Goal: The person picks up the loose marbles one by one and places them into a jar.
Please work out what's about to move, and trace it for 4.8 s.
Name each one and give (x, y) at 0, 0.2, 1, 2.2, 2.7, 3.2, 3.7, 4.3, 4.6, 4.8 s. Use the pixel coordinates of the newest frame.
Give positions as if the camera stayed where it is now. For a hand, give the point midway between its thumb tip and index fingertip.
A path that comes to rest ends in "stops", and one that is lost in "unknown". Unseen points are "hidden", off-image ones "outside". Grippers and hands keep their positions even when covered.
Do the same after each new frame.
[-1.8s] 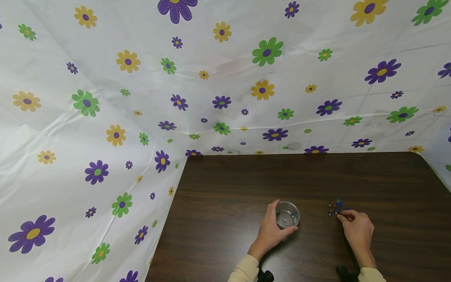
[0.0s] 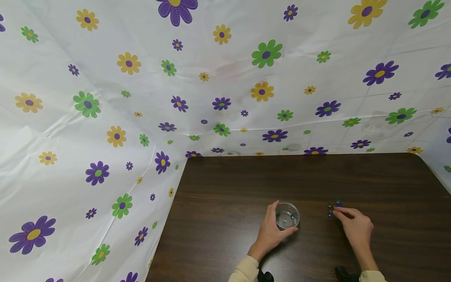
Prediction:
clear silvery marble: hidden hidden hidden (287, 212) (287, 212) (294, 221) stops
right hand: (340, 212) (336, 210) (309, 205) (292, 210) (292, 210) (293, 210) (302, 206) (311, 205) (318, 205) (324, 205)

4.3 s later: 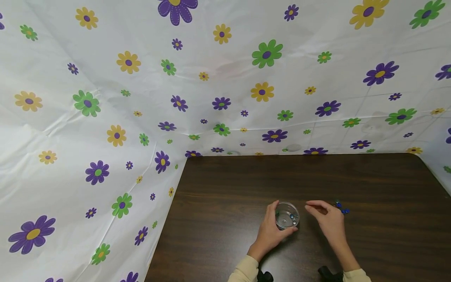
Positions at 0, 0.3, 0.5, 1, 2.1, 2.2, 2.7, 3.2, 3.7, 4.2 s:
right hand: (311, 205) (318, 205) (324, 205) (332, 207) (336, 214) (335, 214) (334, 215) (333, 215) (333, 215) (335, 209)

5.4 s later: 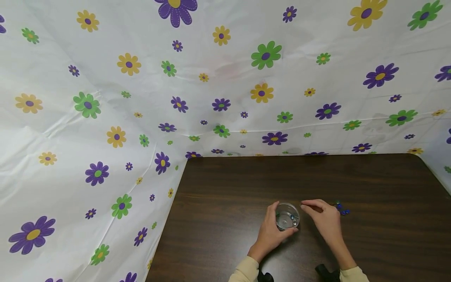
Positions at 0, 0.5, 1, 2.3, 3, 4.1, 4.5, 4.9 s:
teal glass marble: hidden hidden (290, 210) (280, 212) stops
right hand: (306, 205) (297, 207) (294, 208) (306, 205) (334, 205) (362, 211) (359, 209) (355, 209)

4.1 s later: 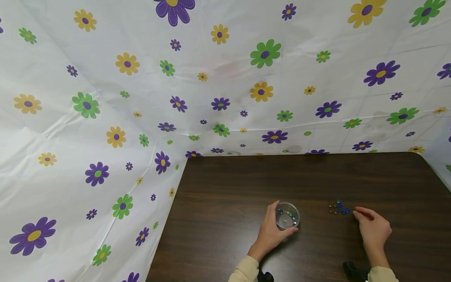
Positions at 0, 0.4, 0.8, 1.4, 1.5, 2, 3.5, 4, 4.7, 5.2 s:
blue marble: (347, 211) (347, 211) (347, 209) (348, 208) (350, 207) hidden (279, 221) hidden hidden hidden
right hand: (363, 211) (360, 209) (355, 209) (356, 208) (358, 208) (356, 206) (296, 207) (297, 206) (297, 206) (308, 204)

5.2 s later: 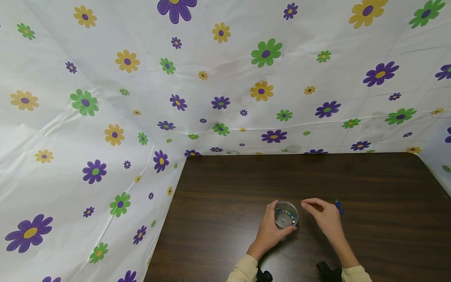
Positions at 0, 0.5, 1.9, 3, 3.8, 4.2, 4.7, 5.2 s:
dark blue marble: (341, 211) hidden (340, 209) hidden hidden hidden (284, 211) (277, 212)
right hand: (307, 203) (327, 202) (347, 210) (312, 203) (292, 207) (290, 209) (290, 210) (293, 208)

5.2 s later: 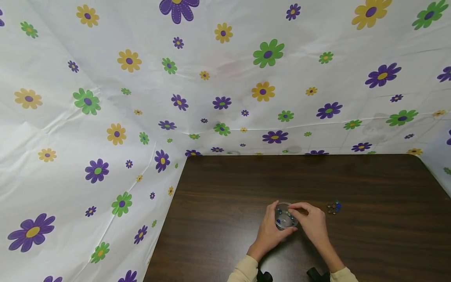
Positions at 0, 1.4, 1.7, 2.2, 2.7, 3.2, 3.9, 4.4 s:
bright blue marble: (338, 206) (338, 206) (338, 206) (338, 206) (339, 204) (341, 203) (341, 201) (319, 199)
right hand: (294, 209) (346, 209) (348, 211) (350, 206) (347, 204) (349, 204) (348, 202) (324, 199)

